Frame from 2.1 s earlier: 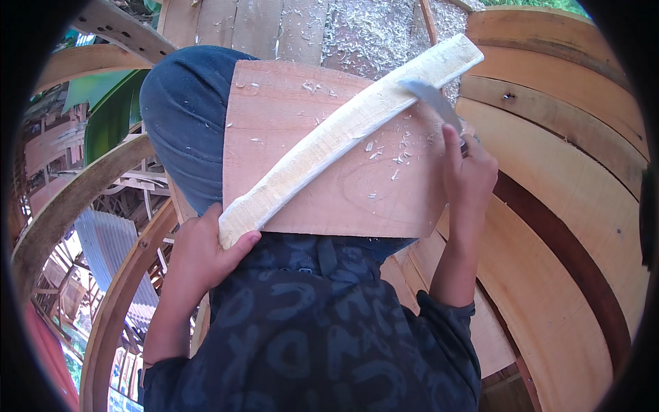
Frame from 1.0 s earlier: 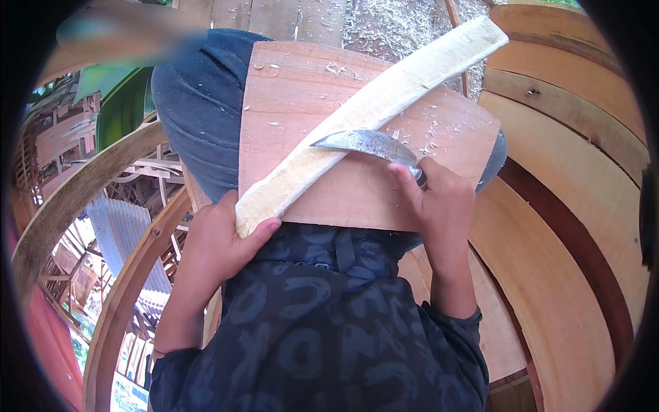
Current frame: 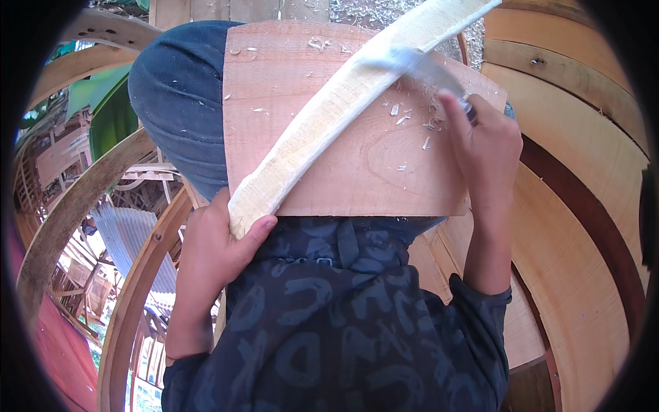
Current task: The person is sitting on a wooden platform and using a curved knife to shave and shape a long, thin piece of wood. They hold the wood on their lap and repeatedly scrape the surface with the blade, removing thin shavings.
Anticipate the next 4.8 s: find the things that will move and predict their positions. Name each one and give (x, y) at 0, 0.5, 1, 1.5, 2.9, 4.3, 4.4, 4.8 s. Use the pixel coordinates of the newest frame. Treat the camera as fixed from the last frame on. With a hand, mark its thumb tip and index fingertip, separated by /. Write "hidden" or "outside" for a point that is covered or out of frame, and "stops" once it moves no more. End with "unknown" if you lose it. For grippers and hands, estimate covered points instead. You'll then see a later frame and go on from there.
long pale wood piece: (344, 98) (348, 96) (345, 80) (356, 83) (420, 114) (386, 161) stops
curved knife: (432, 76) (390, 107) (506, 55) (408, 123) (545, 103) (458, 120) stops
left hand: (272, 218)/(244, 195) (272, 216)/(244, 196) (264, 221)/(225, 206) (285, 214)/(241, 192) (292, 184)/(255, 154) (353, 152)/(367, 130) (385, 147)/(406, 127) (483, 305)/(530, 256)
right hand: (427, 96)/(467, 124) (418, 111)/(457, 130) (495, 71)/(499, 115) (397, 140)/(434, 150) (498, 94)/(491, 108) (441, 152)/(465, 141) (444, 155)/(480, 135) (441, 279)/(453, 251)

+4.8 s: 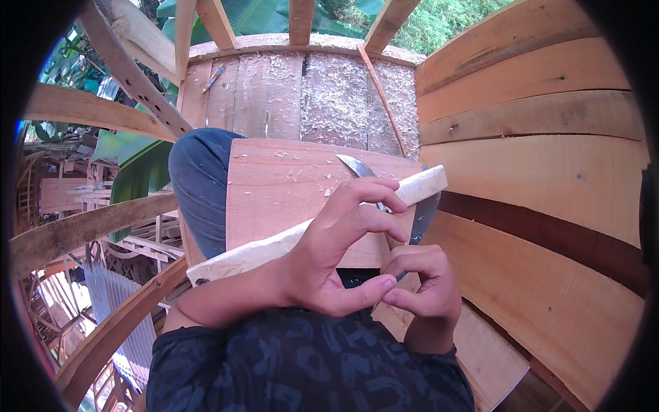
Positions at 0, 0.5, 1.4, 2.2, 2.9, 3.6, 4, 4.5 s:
long pale wood piece: (304, 235) (304, 235) (304, 235) (304, 235) (342, 215) (313, 165) (322, 168) (329, 170)
curved knife: (364, 173) (364, 173) (364, 173) (364, 173) (380, 197) (397, 188) (344, 186) (359, 174)
left hand: (384, 282)/(398, 233) (393, 361)/(413, 302) (396, 302)/(421, 244) (403, 280)/(421, 216) (268, 270)/(267, 228) (231, 270)/(214, 250) (232, 262)/(216, 246) (239, 264)/(234, 242)
right hand: (371, 294)/(378, 273) (332, 348)/(341, 324) (494, 272)/(409, 265) (484, 247)/(438, 260) (379, 247)/(394, 229) (383, 216)/(390, 218) (346, 206)/(358, 208) (361, 191)/(376, 206)

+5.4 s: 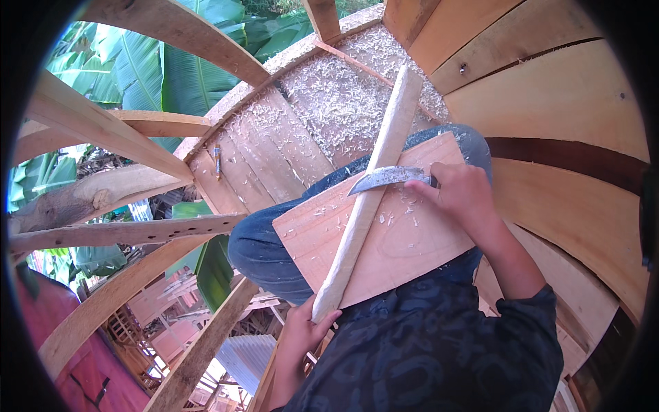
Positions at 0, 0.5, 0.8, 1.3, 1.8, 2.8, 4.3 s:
long pale wood piece: (371, 194) (371, 195) (374, 192) (378, 195) (379, 197) (379, 194) (364, 214)
curved knife: (404, 174) (398, 177) (422, 131) (413, 147) (411, 172) (449, 106) (415, 127)
left hand: (339, 313)/(327, 294) (341, 314)/(330, 295) (343, 313)/(332, 294) (341, 316)/(331, 297) (343, 312)/(332, 300) (347, 314)/(334, 298) (351, 334)/(340, 319)
right hand: (408, 182)/(441, 183) (403, 189)/(435, 187) (425, 142)/(455, 154) (416, 156)/(450, 161) (415, 186)/(448, 183) (453, 117)/(477, 139) (415, 145)/(444, 153)

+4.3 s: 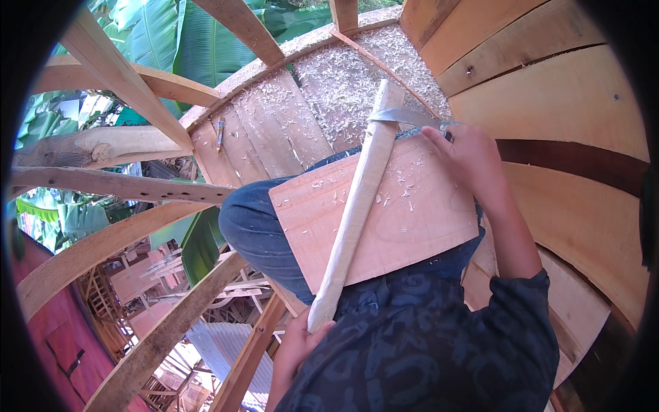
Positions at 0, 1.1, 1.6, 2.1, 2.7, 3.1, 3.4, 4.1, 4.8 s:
long pale wood piece: (359, 201) (362, 203) (374, 204) (384, 204) (371, 207) (376, 208) (378, 205) (383, 203) (383, 198)
curved knife: (418, 118) (383, 173) (439, 109) (416, 147) (420, 150) (406, 201) (427, 171) (420, 173) (414, 196)
left hand: (334, 322)/(324, 305) (339, 321)/(330, 304) (340, 325)/(333, 306) (343, 325)/(336, 308) (329, 324)/(319, 315) (328, 328)/(314, 316) (329, 324)/(312, 310) (339, 319)/(315, 305) (342, 316)/(322, 303)
right hand: (417, 133)/(445, 147) (390, 184)/(426, 179) (443, 122)/(474, 140) (418, 162)/(455, 167) (424, 163)/(457, 174) (408, 216)/(441, 212) (430, 184)/(464, 187) (427, 183)/(461, 185) (421, 205)/(456, 203)

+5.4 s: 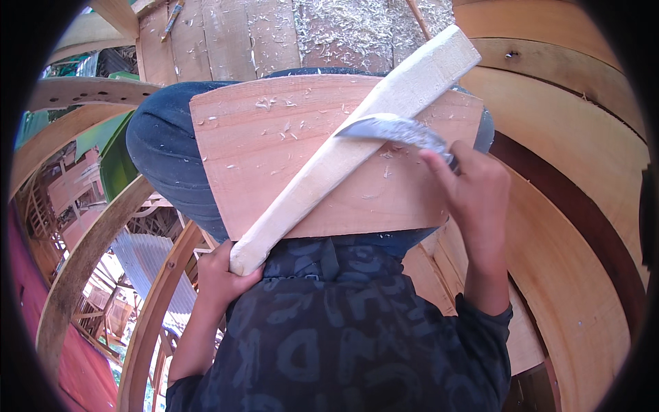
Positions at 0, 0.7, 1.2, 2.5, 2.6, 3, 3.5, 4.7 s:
long pale wood piece: (348, 145) (347, 146) (340, 135) (306, 109) (311, 113) (311, 116) (317, 116) (316, 123)
curved knife: (410, 133) (440, 117) (430, 107) (400, 63) (434, 33) (388, 72) (492, 11) (501, 26)
left hand: (261, 265)/(242, 247) (259, 269)/(243, 244) (261, 268)/(248, 244) (258, 252)/(255, 239) (261, 250)/(257, 238) (263, 253)/(258, 238) (266, 256)/(260, 240) (268, 255)/(258, 240)
right hand: (423, 145)/(459, 160) (437, 141)/(466, 160) (433, 126)/(462, 147) (436, 85)/(445, 89) (465, 65)/(473, 72) (421, 91)/(434, 97) (498, 50)/(502, 61) (519, 65)/(524, 75)

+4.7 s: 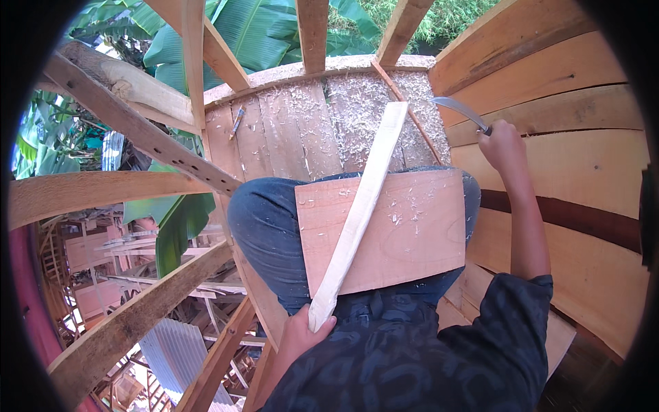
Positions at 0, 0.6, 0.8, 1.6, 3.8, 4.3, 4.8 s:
long pale wood piece: (360, 212) (359, 214) (359, 214) (358, 214) (368, 196) (366, 196) (358, 190)
curved knife: (466, 112) (415, 150) (414, 150) (404, 154) (439, 150) (427, 157) (420, 158)
left hand: (332, 314)/(320, 306) (336, 317)/(314, 313) (337, 315)/(314, 312) (338, 316)/(313, 313) (309, 275)/(287, 283) (309, 274)/(287, 281) (300, 272)/(282, 282)
right hand: (483, 136)/(488, 141) (437, 159)/(444, 156) (436, 157)/(443, 153) (432, 158)/(440, 161) (440, 165)/(460, 181) (433, 164)/(452, 176) (423, 166)/(443, 181)

